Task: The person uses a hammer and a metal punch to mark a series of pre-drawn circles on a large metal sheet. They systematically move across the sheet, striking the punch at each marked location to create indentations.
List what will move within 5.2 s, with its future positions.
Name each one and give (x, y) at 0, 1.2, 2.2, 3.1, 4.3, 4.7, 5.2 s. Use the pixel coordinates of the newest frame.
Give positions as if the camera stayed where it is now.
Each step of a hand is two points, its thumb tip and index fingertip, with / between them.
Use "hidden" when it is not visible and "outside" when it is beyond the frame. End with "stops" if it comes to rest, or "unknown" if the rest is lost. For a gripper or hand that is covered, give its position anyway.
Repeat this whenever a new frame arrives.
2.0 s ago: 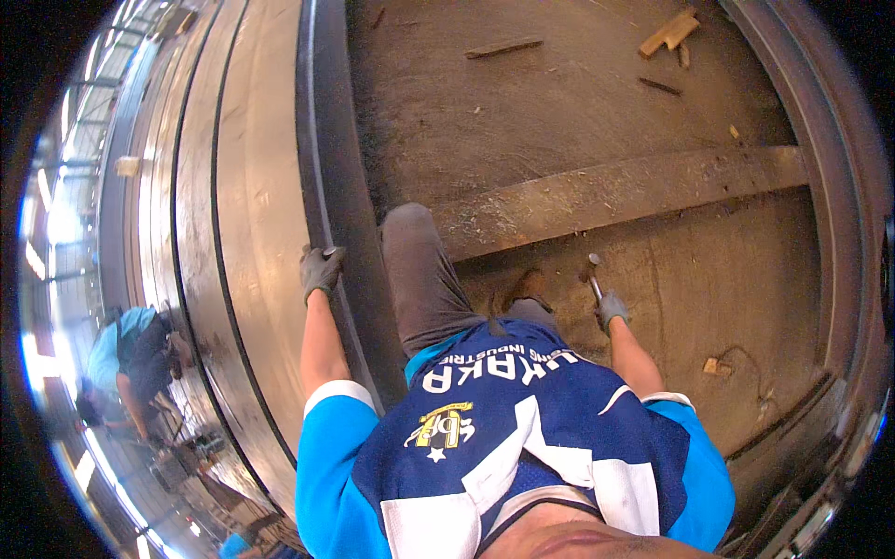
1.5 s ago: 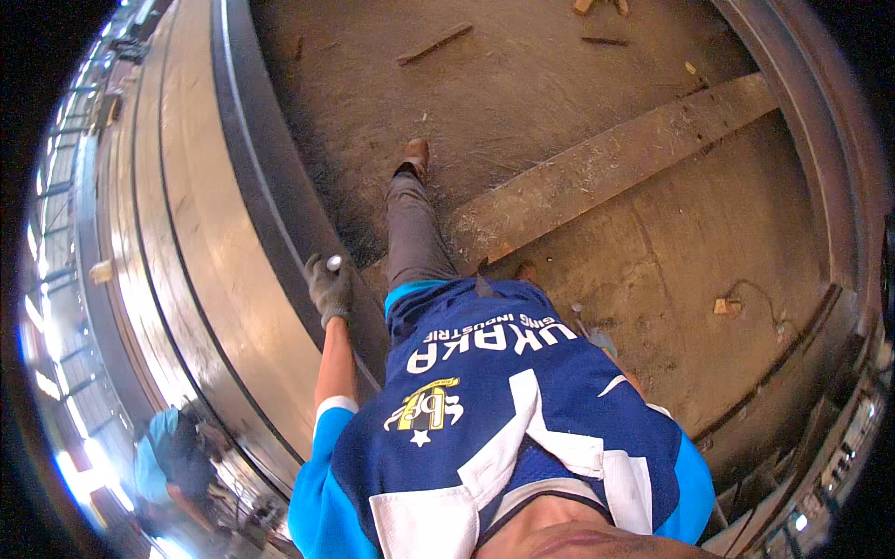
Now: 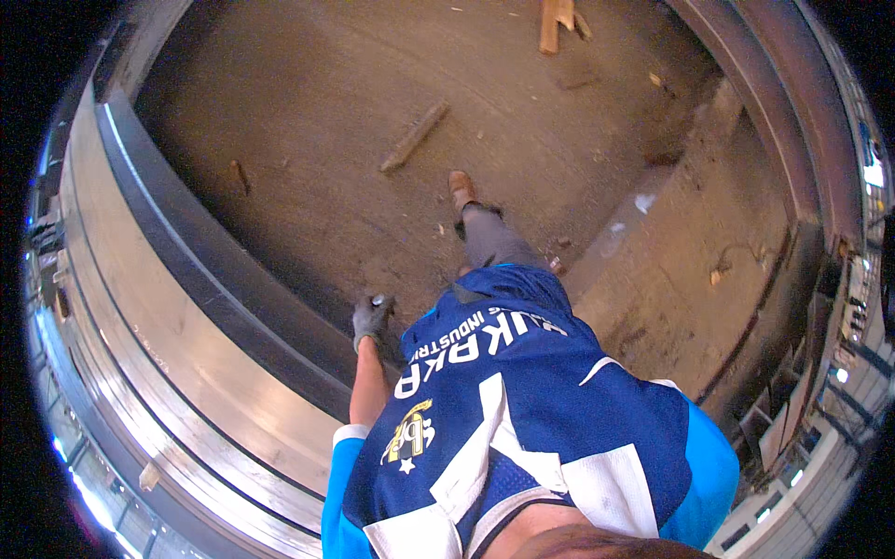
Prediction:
metal hammer: hidden hidden outside outside (117, 43) (117, 58) (122, 56)
metal punch: (378, 300) (224, 204) hidden (125, 71) (101, 91) stops
left hand: (390, 295)/(377, 298) (227, 197)/(229, 209) (204, 127)/(206, 142) (127, 64)/(130, 65) (101, 86)/(101, 92) stops
right hand: (574, 331)/(578, 329) (412, 113)/(424, 114) outside outside unknown

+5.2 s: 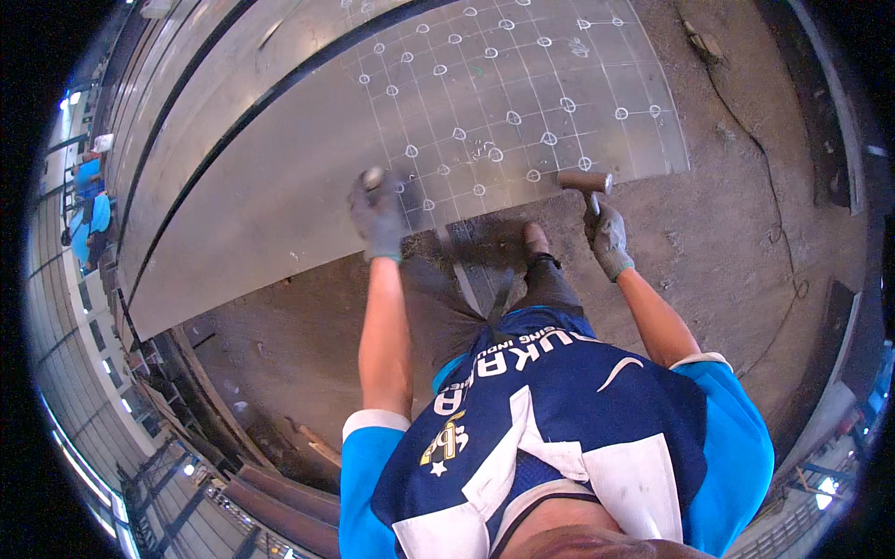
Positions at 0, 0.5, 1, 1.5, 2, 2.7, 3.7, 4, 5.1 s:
metal hammer: (592, 198) (642, 287) (610, 265) (525, 236) (567, 218) (621, 186) (563, 219) (568, 219) (401, 169)
metal punch: (373, 180) (649, 236) (359, 188) (372, 173) (368, 178) (360, 184) (368, 175) (370, 172) (387, 171)
left hand: (388, 176)/(374, 176) (658, 263)/(653, 231) (373, 181)/(366, 178) (385, 167)/(384, 167) (380, 173)/(375, 169) (372, 176)/(370, 174) (381, 168)/(381, 169) (382, 167)/(381, 166) (404, 167)/(387, 165)
right hand: (591, 206)/(590, 218) (645, 307)/(644, 308) (619, 284)/(620, 283) (534, 259)/(540, 258) (574, 238)/(578, 243) (631, 200)/(629, 221) (573, 235)/(572, 250) (576, 239)/(573, 256) (434, 177)/(442, 172)

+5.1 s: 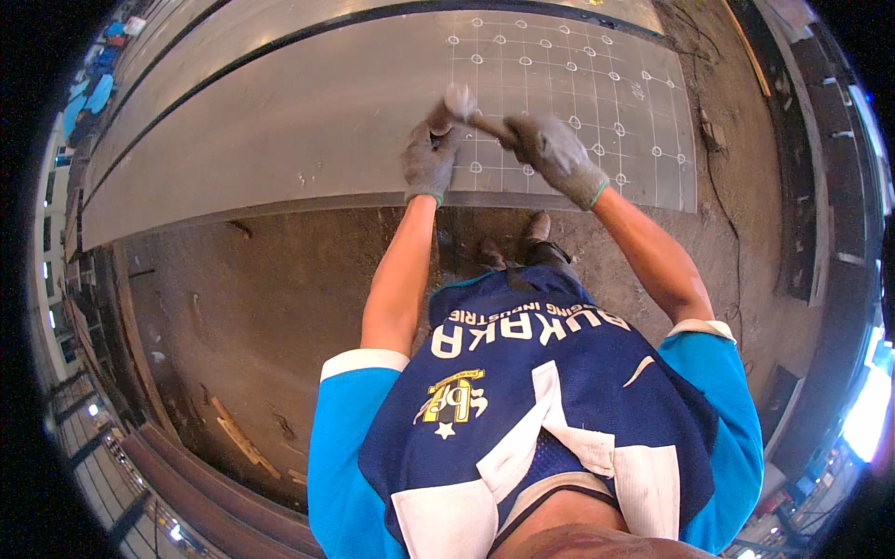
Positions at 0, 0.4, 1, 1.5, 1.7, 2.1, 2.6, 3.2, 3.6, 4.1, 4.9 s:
metal hammer: (478, 120) (476, 132) (580, 204) (575, 208) (576, 208) (575, 207) (522, 109) (519, 134) (580, 209) stops
metal punch: (438, 130) (438, 135) (437, 107) (448, 100) (449, 98) (448, 100) (459, 103) (459, 104) (445, 131) (445, 151) (446, 153)
left hand: (458, 132)/(439, 125) (457, 137)/(439, 129) (457, 109)/(448, 107) (465, 105)/(458, 102) (467, 103)/(461, 101) (468, 105)/(460, 101) (476, 110)/(465, 103) (473, 106)/(461, 104) (461, 133)/(454, 128) (465, 157)/(458, 149) (466, 156)/(457, 148)
right hand: (509, 138)/(514, 138) (509, 148)/(512, 144) (583, 219)/(582, 235) (576, 225)/(576, 238) (577, 225)/(576, 239) (577, 224)/(576, 239) (544, 132)/(547, 136) (536, 158)/(541, 161) (579, 228)/(577, 239) stops

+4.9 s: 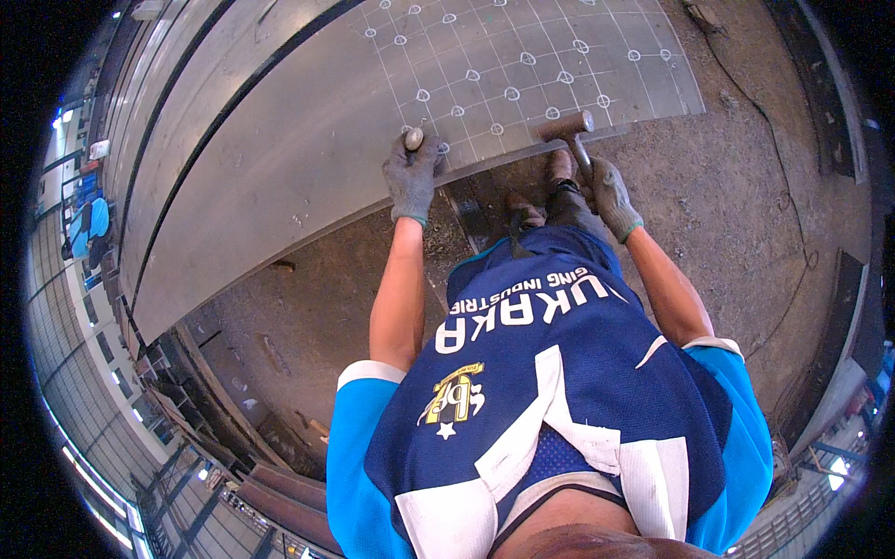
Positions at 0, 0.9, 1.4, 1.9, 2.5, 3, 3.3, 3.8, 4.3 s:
metal hammer: (576, 145) (535, 151) (449, 110) (569, 131) (574, 146) (574, 145) (575, 145) (483, 6) (546, 124)
metal punch: (414, 141) (421, 139) (432, 134) (397, 131) (427, 103) (429, 103) (430, 101) (441, 100) (411, 98)
left hand: (434, 137)/(424, 132) (442, 139)/(431, 134) (453, 137)/(436, 129) (415, 127)/(405, 125) (447, 99)/(442, 100) (448, 99)/(441, 98) (452, 100)/(443, 98) (463, 101)/(444, 98) (431, 95)/(422, 94)
right hand: (584, 164)/(585, 180) (562, 173)/(555, 161) (485, 118)/(491, 112) (577, 158)/(582, 164) (580, 179)/(581, 173) (587, 180)/(589, 175) (586, 177)/(585, 171) (467, 39)/(459, 47) (562, 157)/(564, 146)

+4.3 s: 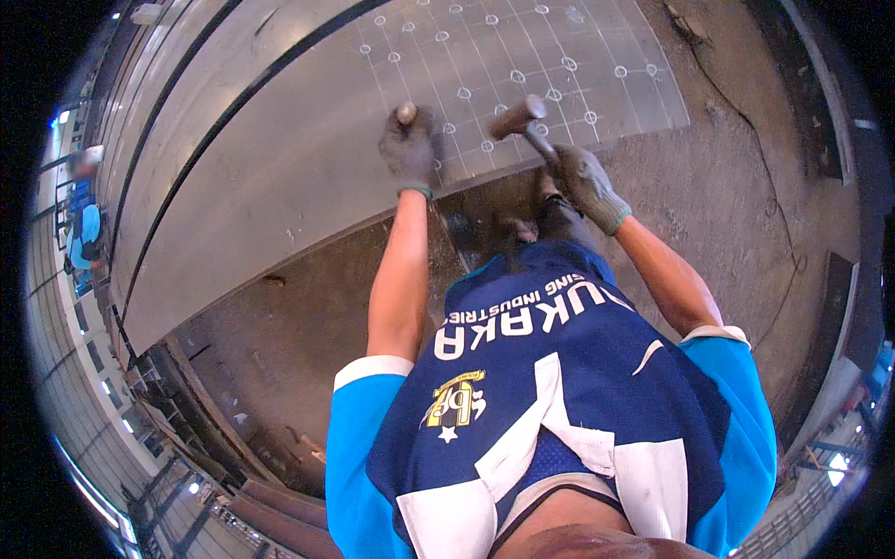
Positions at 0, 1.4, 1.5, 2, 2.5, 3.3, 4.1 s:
metal hammer: (536, 140) (560, 152) (544, 123) (496, 77) (575, 157) (579, 158) (541, 154)
metal punch: (406, 115) (441, 79) (443, 81) (447, 79) (439, 113) (460, 132) (460, 138)
left hand: (426, 112)/(416, 110) (460, 83)/(451, 81) (464, 82)/(457, 82) (469, 80)/(458, 75) (458, 111)/(454, 111) (478, 134)/(473, 130) (477, 141)/(468, 135)
right hand: (551, 172)/(553, 162) (578, 183)/(577, 173) (564, 152)/(563, 145) (535, 80)/(534, 78) (583, 195)/(585, 196) (589, 173)/(581, 193) (566, 182)/(563, 174)

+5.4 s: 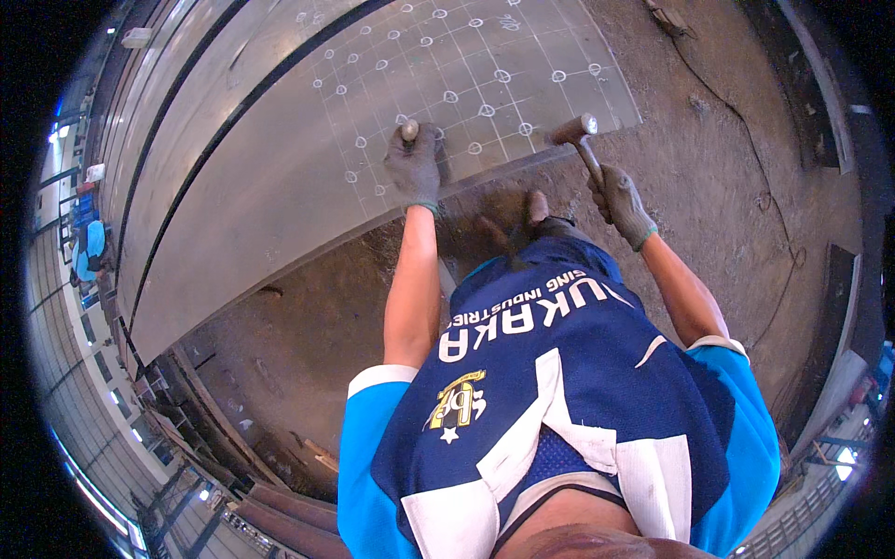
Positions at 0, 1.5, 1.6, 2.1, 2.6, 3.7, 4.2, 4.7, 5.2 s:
metal hammer: (585, 151) (564, 151) (538, 146) (441, 84) (573, 151) (571, 152) (463, 0) (584, 140) (591, 159)
metal punch: (408, 131) (406, 131) (409, 128) (424, 125) (401, 117) (425, 87) (434, 86) (426, 81) (471, 56)
left hand: (430, 128)/(423, 126) (424, 126)/(416, 129) (428, 122)/(415, 125) (443, 124)/(422, 124) (421, 112)/(414, 112) (445, 84)/(438, 84) (451, 89)/(435, 86) (445, 79)/(438, 76) (491, 59)/(483, 59)
right hand: (595, 170)/(594, 189) (585, 174)/(587, 174) (565, 164)/(564, 162) (466, 96)/(466, 90) (589, 174)/(594, 179) (587, 174)/(591, 176) (446, 23)/(450, 30) (598, 162)/(601, 168) (602, 186)/(603, 187)

